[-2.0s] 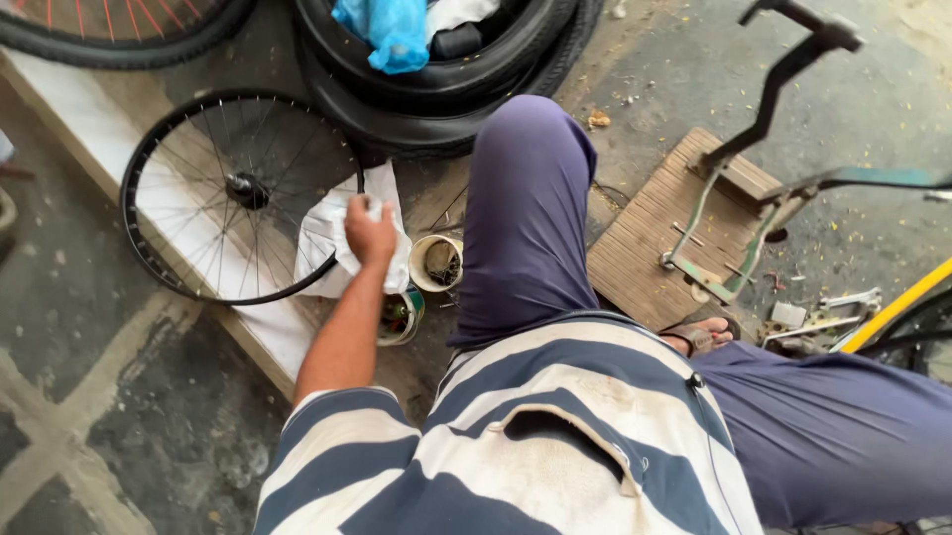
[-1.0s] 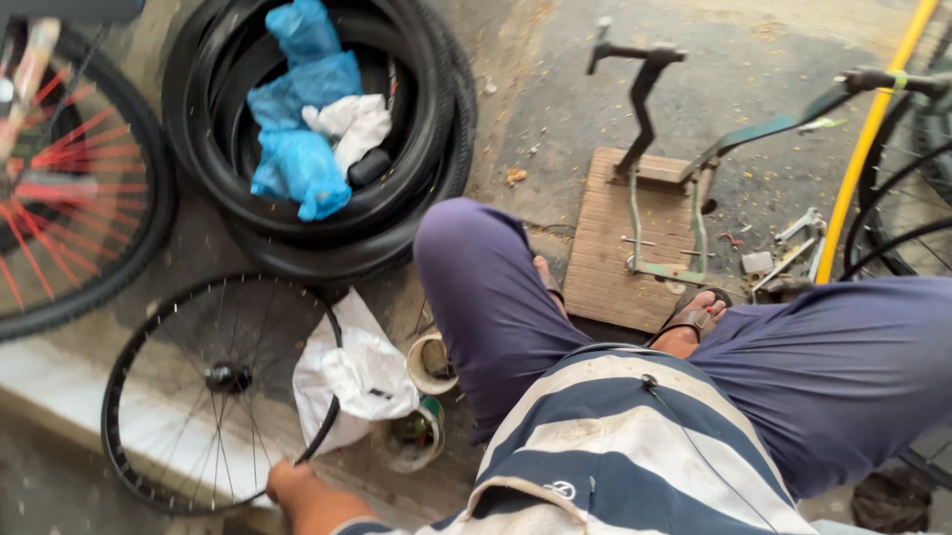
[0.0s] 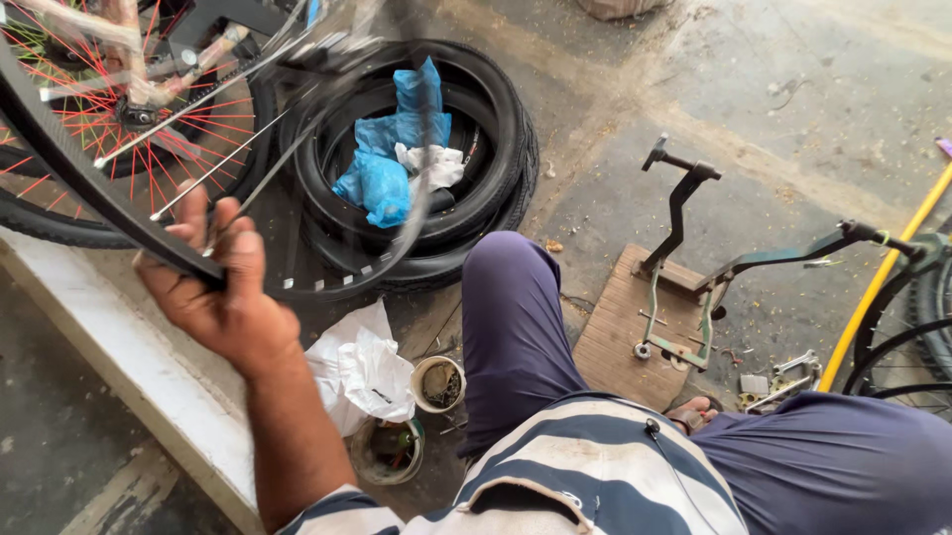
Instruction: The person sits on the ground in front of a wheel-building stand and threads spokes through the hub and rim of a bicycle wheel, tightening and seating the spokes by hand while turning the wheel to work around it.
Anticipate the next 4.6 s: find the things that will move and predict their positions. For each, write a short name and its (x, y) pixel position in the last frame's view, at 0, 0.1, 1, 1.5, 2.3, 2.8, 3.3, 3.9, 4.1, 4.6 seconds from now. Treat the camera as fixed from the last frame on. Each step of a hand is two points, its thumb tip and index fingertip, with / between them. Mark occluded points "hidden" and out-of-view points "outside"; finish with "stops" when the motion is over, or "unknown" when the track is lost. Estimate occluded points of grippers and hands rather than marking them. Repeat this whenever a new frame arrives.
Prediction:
black spoked bicycle wheel without tyre: (283, 67) (332, 40) outside outside (782, 239) (799, 240) (784, 235) (784, 235) (793, 241) (783, 262)
left hand: (240, 237)/(178, 230) (286, 221)/(225, 210) (631, 222)/(612, 172) (699, 232)/(704, 207) (613, 230)/(605, 220) (624, 241)/(616, 229) stops
right hand: (788, 335)/(858, 283) (812, 304)/(902, 240) outside outside (738, 252)/(746, 258) (747, 261)/(783, 239) (735, 250)/(760, 240) (737, 252)/(763, 236) (742, 258)/(765, 240) (743, 272)/(773, 253)

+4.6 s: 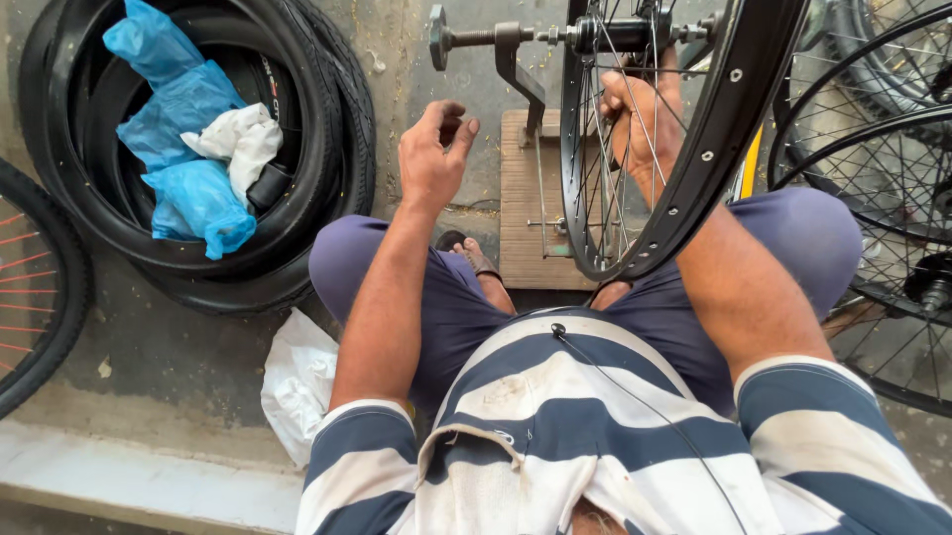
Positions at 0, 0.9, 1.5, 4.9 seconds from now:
black spoked bicycle wheel without tyre: (647, 52) (636, 32) (623, 30) (640, 72)
left hand: (474, 121)/(460, 110) (504, 31)/(493, 16) (593, 42)/outside unknown
right hand: (613, 81)/(639, 36) (598, 73)/(614, 55) (584, 119)/(605, 103) unknown

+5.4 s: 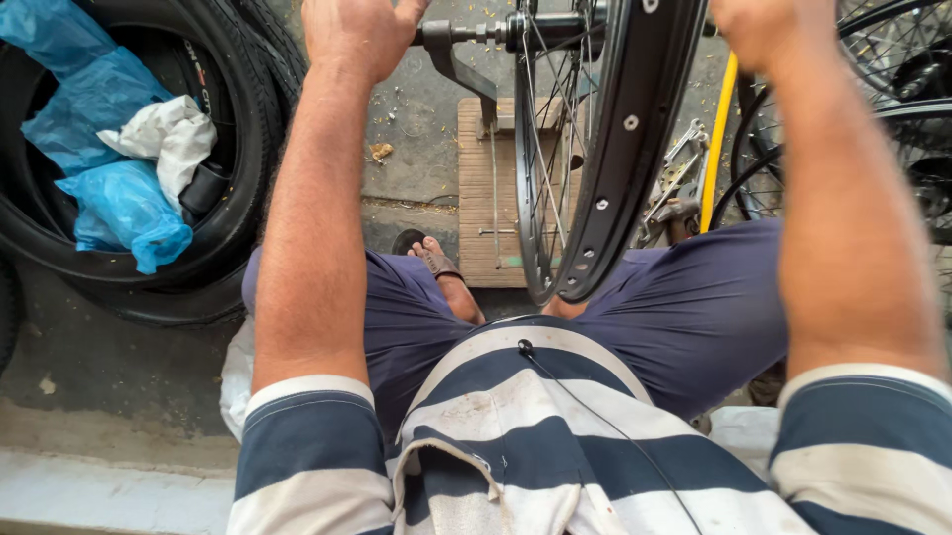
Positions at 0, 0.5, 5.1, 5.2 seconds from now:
black spoked bicycle wheel without tyre: (588, 67) (588, 67) (519, 59) (525, 57)
left hand: outside/(392, 8) outside (477, 345)/(442, 252) (495, 327)/(439, 227)

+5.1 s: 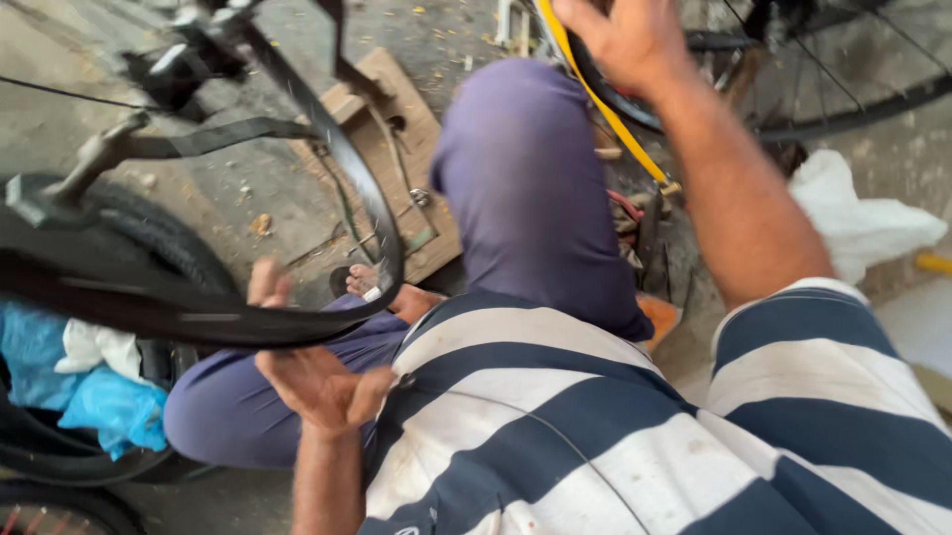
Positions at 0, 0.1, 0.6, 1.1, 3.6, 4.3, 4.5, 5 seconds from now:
black spoked bicycle wheel without tyre: (186, 89) (190, 82) (155, 88) (238, 7) outside stops
steel spanner: hidden hidden hidden outside (320, 2) hidden hidden hidden
left hand: (377, 366)/(272, 316) (389, 336)/(241, 301) (385, 283)/(286, 243) (335, 196)/(327, 158) outside (345, 236)/(334, 214) (355, 243)/(343, 221) (429, 273)/(394, 253)
right hand: (578, 25)/(588, 13) (587, 71)/(594, 57) (526, 126)/(537, 136) outside (348, 37)/outside (349, 44)/outside (361, 40)/outside (475, 106)/(481, 92)

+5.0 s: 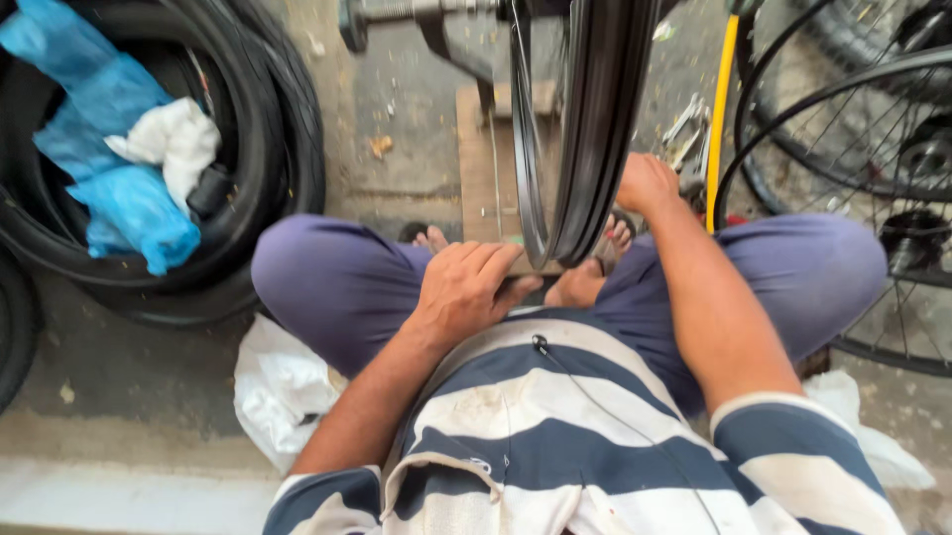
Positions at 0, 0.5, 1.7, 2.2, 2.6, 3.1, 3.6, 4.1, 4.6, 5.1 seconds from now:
black spoked bicycle wheel without tyre: (580, 67) (580, 67) (579, 120) (595, 115) (594, 114) (621, 91) (622, 81) (632, 93) (640, 80) (642, 78)
left hand: (534, 284)/(517, 250) (537, 286)/(520, 267) (541, 277)/(534, 250) (540, 274)/(537, 246) (546, 277)/(539, 254) (534, 163)/(518, 134) (583, 184)/(569, 149) (576, 160)/(569, 146) (580, 161)/(581, 146) (584, 162)/(587, 147)
right hand: (608, 181)/(616, 173) (596, 183)/(592, 175) (573, 211)/(577, 197) (583, 199)/(581, 184) (576, 197)/(580, 175) (562, 188)/(562, 179) (546, 222)/(549, 208) (620, 223)/(624, 209) (629, 184)/(626, 167) (622, 194)/(616, 177)

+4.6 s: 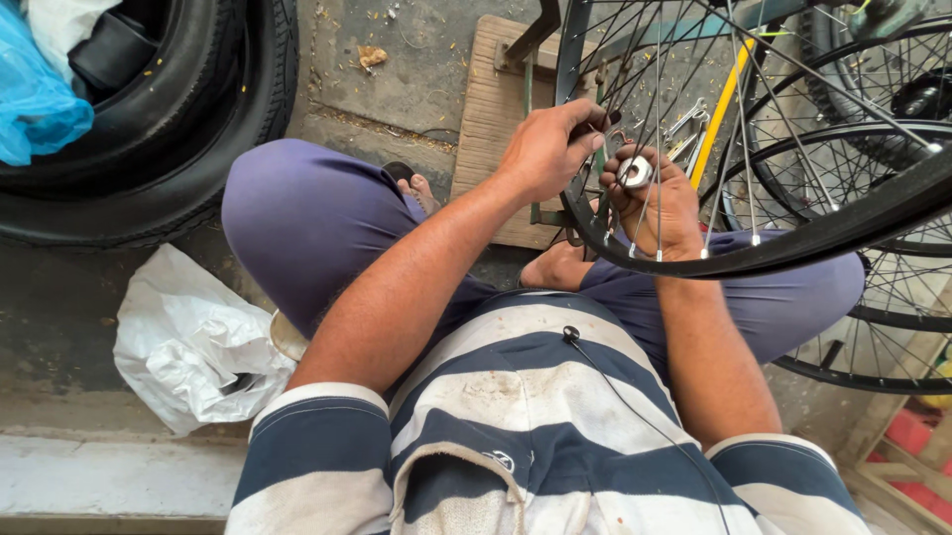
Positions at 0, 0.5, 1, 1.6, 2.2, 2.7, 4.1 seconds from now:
black spoked bicycle wheel without tyre: (744, 74) (748, 73) (740, 76) (735, 86) (720, 70) (719, 48) (714, 62)
round metal spoke key: (635, 172) (629, 181) (602, 181) (594, 189) hidden hidden hidden
left hand: (601, 138)/(602, 121) (604, 139)/(607, 123) (603, 138)/(606, 120) (596, 150)/(598, 134) (592, 185)/(580, 164) (602, 187)/(580, 164) (601, 169)/(580, 148)
right hand: (630, 171)/(629, 153) (620, 179)/(618, 161) (610, 176)/(606, 159) (585, 184)/(589, 164) (593, 230)/(599, 212) (595, 236)/(602, 222) (594, 207)/(596, 178)

